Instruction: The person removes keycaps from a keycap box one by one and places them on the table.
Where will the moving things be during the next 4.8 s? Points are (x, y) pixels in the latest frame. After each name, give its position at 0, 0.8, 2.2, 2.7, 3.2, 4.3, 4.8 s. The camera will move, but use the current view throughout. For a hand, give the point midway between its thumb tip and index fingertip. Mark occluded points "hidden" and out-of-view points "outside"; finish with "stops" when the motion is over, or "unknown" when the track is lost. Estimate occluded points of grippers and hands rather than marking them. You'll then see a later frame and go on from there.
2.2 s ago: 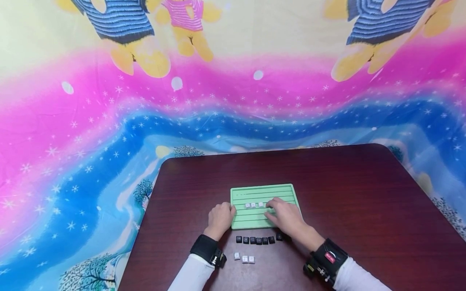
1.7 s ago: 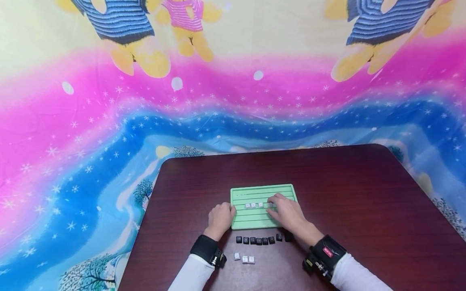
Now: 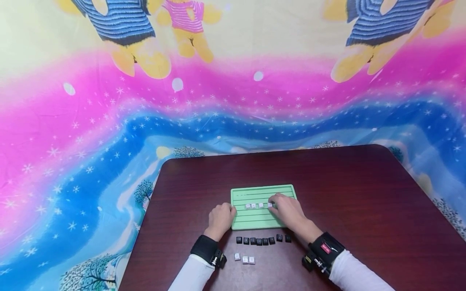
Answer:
white keycap: (270, 205) (266, 213) (260, 234) (259, 243) (260, 252) (260, 259) (260, 259)
right hand: (271, 206) (267, 215) (261, 236) (260, 245) (261, 254) (261, 261) (261, 261)

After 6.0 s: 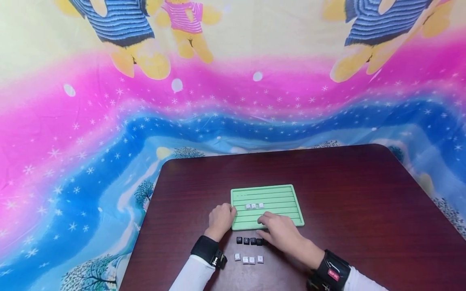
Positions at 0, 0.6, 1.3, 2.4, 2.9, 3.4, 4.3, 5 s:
white keycap: (261, 205) (261, 205) (261, 205) (261, 205) (261, 205) (262, 205) (265, 211) (268, 222)
right hand: (260, 229) (263, 216) (265, 209) (264, 206) (263, 207) (264, 206) (267, 213) (270, 225)

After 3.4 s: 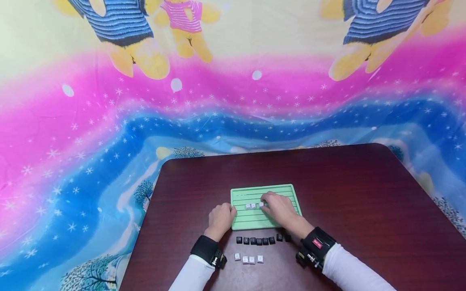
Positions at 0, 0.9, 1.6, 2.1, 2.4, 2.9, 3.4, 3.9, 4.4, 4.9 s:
white keycap: (261, 205) (264, 211) (267, 222) (266, 233) (267, 240) (269, 250) (270, 254) stops
right hand: (263, 205) (266, 212) (269, 224) (269, 235) (270, 240) (272, 252) (274, 256) (274, 256) (270, 246) (267, 229)

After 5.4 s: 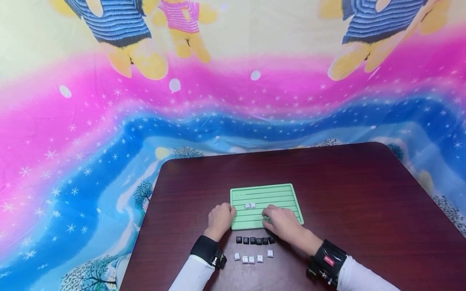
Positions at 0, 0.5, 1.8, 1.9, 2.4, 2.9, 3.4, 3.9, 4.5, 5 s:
white keycap: (253, 205) (253, 205) (253, 205) (253, 205) (252, 205) (255, 205) (260, 207) (263, 211) (268, 218) (272, 228)
right hand: (266, 220) (263, 212) (255, 206) (255, 206) (255, 206) (258, 205) (262, 208) (265, 212) (272, 219) (275, 229)

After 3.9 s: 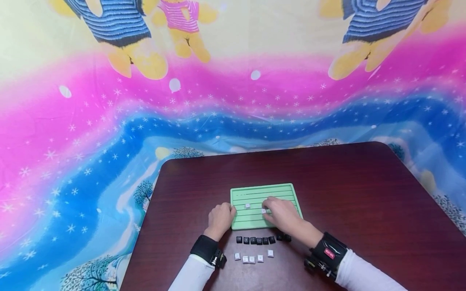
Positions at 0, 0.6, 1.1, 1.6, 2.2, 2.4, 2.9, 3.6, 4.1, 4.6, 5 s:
white keycap: (264, 211) (269, 218) (272, 228) (275, 237) (277, 246) (279, 249) (280, 253) stops
right hand: (266, 212) (272, 219) (275, 229) (279, 239) (282, 248) (284, 251) (285, 253) (286, 254) (283, 248) (277, 234) (271, 227)

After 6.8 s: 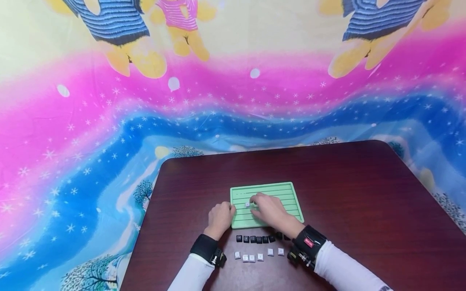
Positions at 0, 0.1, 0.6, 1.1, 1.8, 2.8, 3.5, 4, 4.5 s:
white keycap: (247, 205) (247, 205) (248, 205) (247, 205) (249, 205) (256, 210) (262, 216) (267, 220) (272, 225)
right hand: (253, 207) (252, 207) (250, 206) (251, 207) (251, 207) (257, 211) (264, 217) (269, 222) (276, 225)

